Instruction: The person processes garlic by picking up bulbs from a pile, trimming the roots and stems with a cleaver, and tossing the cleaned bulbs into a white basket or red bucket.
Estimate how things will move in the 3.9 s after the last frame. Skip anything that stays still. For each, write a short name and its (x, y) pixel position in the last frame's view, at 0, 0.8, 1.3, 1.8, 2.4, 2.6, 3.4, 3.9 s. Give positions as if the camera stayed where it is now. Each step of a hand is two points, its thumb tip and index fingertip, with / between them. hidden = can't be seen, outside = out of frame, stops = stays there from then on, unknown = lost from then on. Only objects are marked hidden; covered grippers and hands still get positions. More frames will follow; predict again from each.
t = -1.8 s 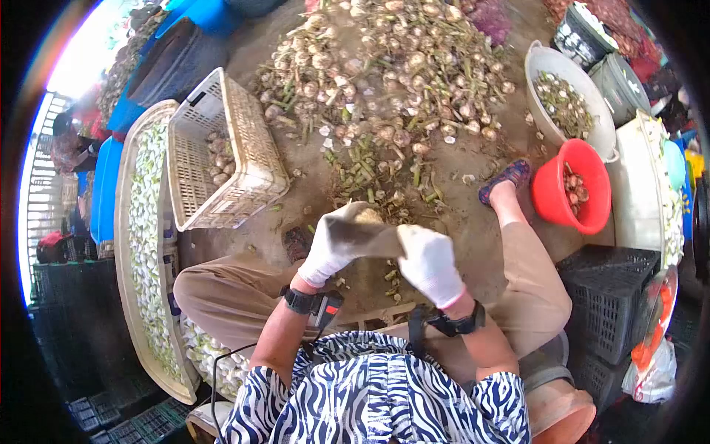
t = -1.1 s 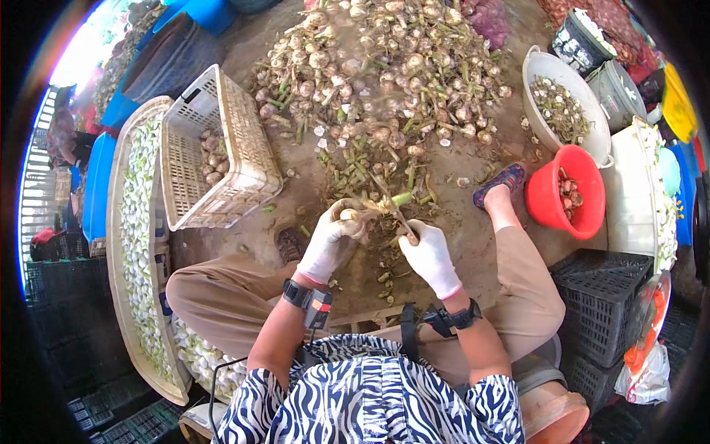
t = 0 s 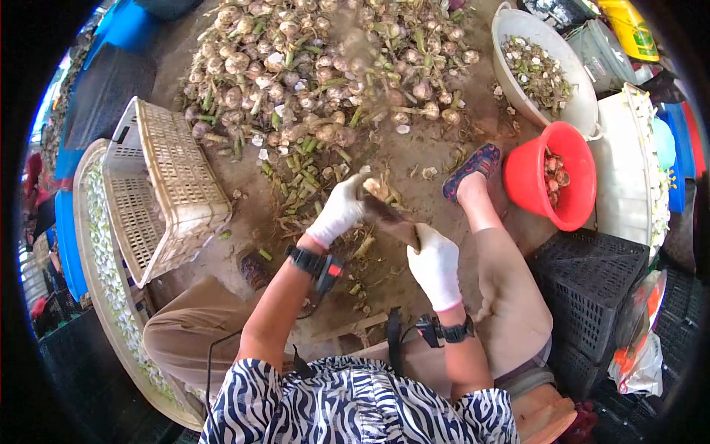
cleaver with wooden handle: (390, 220) (360, 229) (357, 242) (413, 211) (353, 247) (330, 278) (351, 253) (416, 207)
garlic bulb: (374, 189) (289, 312) (242, 270) hidden hidden hidden hidden hidden
garlic bulb: hidden hidden hidden (324, 133) (350, 215) (344, 243) (303, 270) (130, 222)
left hand: (378, 204)/(373, 177) (310, 316)/(294, 282) (229, 270)/(238, 241) (328, 140)/(322, 144) (360, 236)/(351, 196) (355, 264)/(343, 228) (302, 284)/(306, 258) (327, 174)/(331, 157)
right hand: (409, 240)/(416, 234) (382, 256)/(384, 249) (367, 262)/(369, 259) (393, 245)/(393, 239) (386, 265)/(387, 250) (373, 286)/(373, 275) (363, 284)/(362, 278) (392, 247)/(392, 242)

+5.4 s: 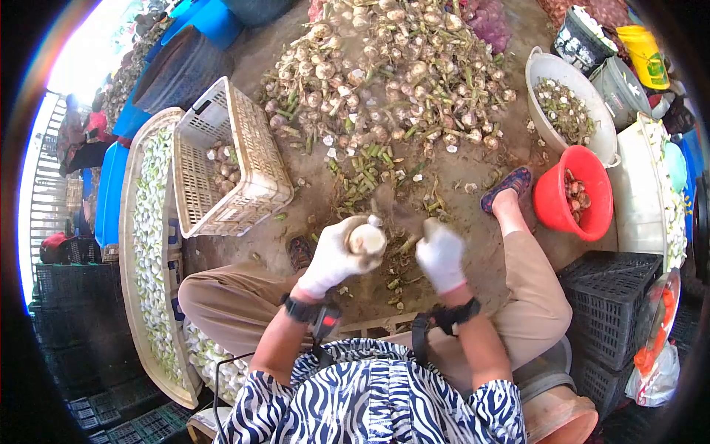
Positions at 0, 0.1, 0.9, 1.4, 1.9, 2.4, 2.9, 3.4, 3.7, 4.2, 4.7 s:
cleaver with wooden handle: hidden (424, 202) (418, 210) (444, 202) (402, 215) (376, 249) (400, 216) (395, 217) (411, 218) (436, 205) (394, 217)
garlic bulb: (366, 241) (365, 248) (206, 163) hidden hidden hidden hidden hidden hidden hidden hidden
garlic bulb: hidden hidden hidden (374, 127) (404, 192) (376, 227) (367, 237) (366, 222) (208, 166) hidden hidden
garlic bulb: hidden hidden hidden hidden hidden hidden hidden hidden hidden (360, 126) (399, 193)
left hand: (383, 258)/(374, 223) (381, 263)/(373, 226) (219, 173)/(237, 153) (383, 136)/(380, 136) (407, 207)/(405, 176) (385, 246)/(379, 214) (381, 257)/(372, 222) (366, 217)/(375, 203) (221, 169)/(235, 148) (364, 140)/(365, 129) (403, 214)/(400, 181)
right hand: (425, 241)/(426, 233) (436, 229)/(437, 225) (425, 238)/(425, 239) (434, 222)/(435, 221) (424, 233)/(430, 223) (407, 259)/(409, 236) (424, 243)/(427, 237) (408, 244)/(408, 240) (416, 242)/(415, 244) (428, 227)/(428, 224) (419, 233)/(424, 225)

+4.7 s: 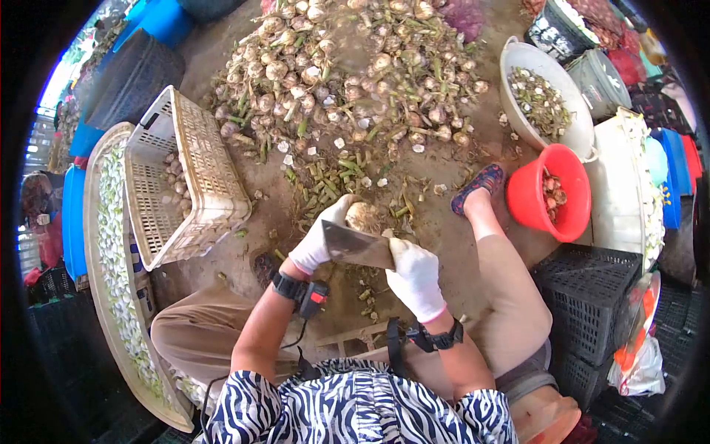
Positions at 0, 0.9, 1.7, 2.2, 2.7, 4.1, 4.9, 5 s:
cleaver with wooden handle: (361, 246) (338, 283) (379, 238) (394, 222) (363, 237) (395, 214) (374, 234) (355, 255)
garlic bulb: (364, 218) (337, 265) (175, 198) hidden hidden hidden hidden hidden
garlic bulb: hidden hidden hidden (289, 138) (362, 212) hidden hidden hidden
garlic bulb: hidden hidden hidden hidden hidden hidden (364, 205) (367, 228)
left hand: (370, 242)/(365, 203) (352, 293)/(341, 250) (156, 222)/(178, 178) (301, 147)/(300, 141) (370, 229)/(367, 198) (255, 167)/(260, 162) (369, 215)/(369, 188) (372, 242)/(365, 208)
right hand: (389, 261)/(394, 254) (378, 288)/(381, 283) (391, 264)/(393, 263) (393, 246)/(393, 247) (385, 257)/(391, 248) (391, 248)/(390, 248) (396, 250)/(401, 241) (390, 269)/(395, 258)

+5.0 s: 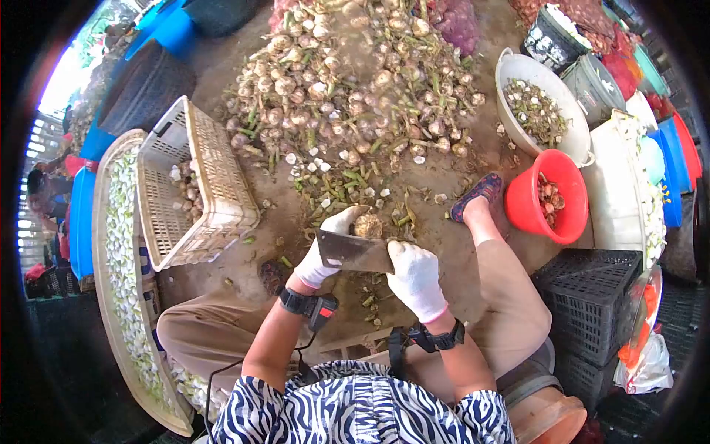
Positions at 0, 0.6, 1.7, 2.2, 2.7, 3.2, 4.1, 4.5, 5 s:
cleaver with wooden handle: (357, 253) (387, 235) (390, 230) (433, 214) (429, 236) (439, 212) (347, 269) (337, 271) (366, 235)
garlic bulb: (368, 228) (344, 275) (171, 191) hidden hidden hidden hidden hidden hidden
garlic bulb: hidden hidden hidden (350, 152) (549, 162) hidden hidden hidden hidden
garlic bulb: hidden hidden hidden hidden hidden (361, 140) (348, 251) (336, 253) (327, 251)
left hand: (373, 240)/(367, 210) (359, 288)/(353, 259) (189, 200)/(204, 178) (360, 161)/(354, 156) (538, 154)/(535, 151) (361, 150)/(363, 144) (357, 267)/(348, 239) (352, 281)/(342, 250) (334, 255)/(335, 237)
right hand: (391, 267)/(394, 256) (400, 257)/(403, 249) (389, 262)/(386, 261) (415, 242)/(415, 239) (414, 251)/(412, 252) (415, 240)/(414, 238) (377, 275)/(377, 256) (370, 285)/(372, 273) (376, 264)/(374, 260)

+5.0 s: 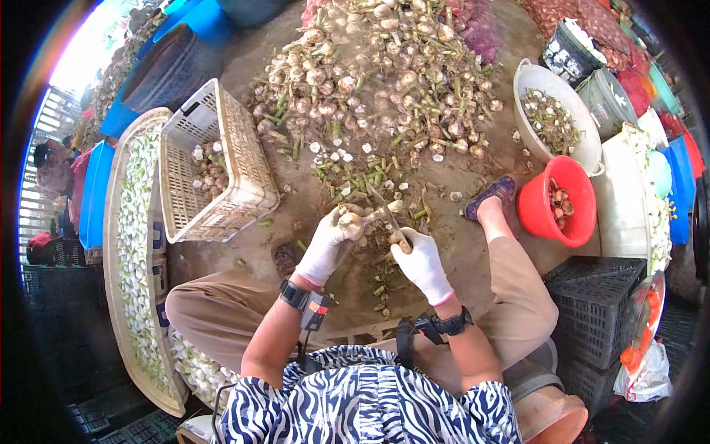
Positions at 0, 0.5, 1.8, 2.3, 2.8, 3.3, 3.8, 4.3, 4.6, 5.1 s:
cleaver with wooden handle: (388, 215) (381, 228) (458, 196) (391, 173) (440, 173) (494, 176) (448, 212) stops
large handful of garlic trimmings: (364, 182) (364, 182) (364, 182) (374, 170) (433, 159) (546, 111) hidden hidden hidden hidden
small handful of garlic trimmings: hidden hidden hidden hidden hidden hidden hidden (375, 195) (370, 193) (454, 169)
left hand: (359, 227)/(360, 213) (252, 175)/(257, 171) (309, 189)/(291, 182) (371, 167)/(361, 157) (438, 154)/(432, 146) (421, 129)/(411, 122) (364, 157)/(350, 143) (364, 193)/(358, 175) (366, 192)/(358, 179) (454, 136)/(457, 131)
right hand: (396, 244)/(394, 239) (393, 248)/(401, 243) (444, 221)/(454, 215) (387, 194)/(392, 185) (428, 189)/(428, 186) (474, 191)/(480, 190) (427, 197)/(445, 192) (383, 180)/(386, 169) (370, 186)/(373, 175) (464, 156)/(462, 152)

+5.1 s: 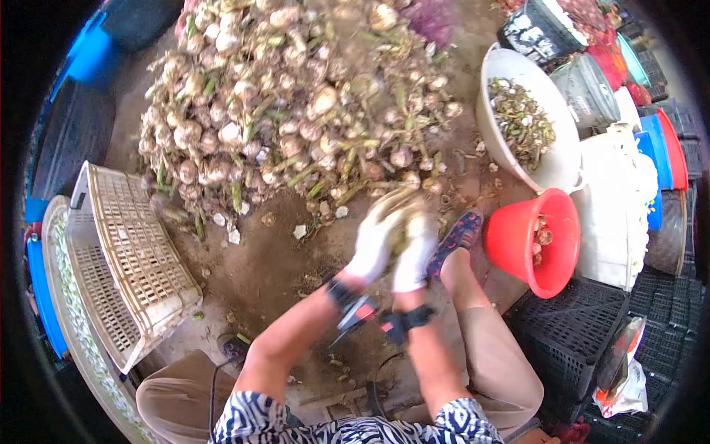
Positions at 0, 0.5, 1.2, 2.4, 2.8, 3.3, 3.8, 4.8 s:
small handful of garlic trimmings: (404, 222) (527, 124) hidden hidden hidden hidden hidden hidden
heap of untrimmed garlic: (294, 111) (311, 92) (299, 110) (264, 117) (247, 111) (245, 123) (224, 117) (239, 138)
left hand: (406, 212)/(408, 193) (391, 145)/(392, 121) (311, 227)/(311, 208) (268, 197)/(262, 169) (168, 70)/(151, 61) (183, 71)/(175, 62) (218, 171)/(215, 149) (236, 221)/(233, 204)
right hand: (420, 219)/(415, 210) (433, 146)/(454, 145) (382, 147)/(390, 141) (409, 173)/(429, 171) outside (244, 2)/outside (236, 117)/(254, 115) (278, 156)/(273, 149)

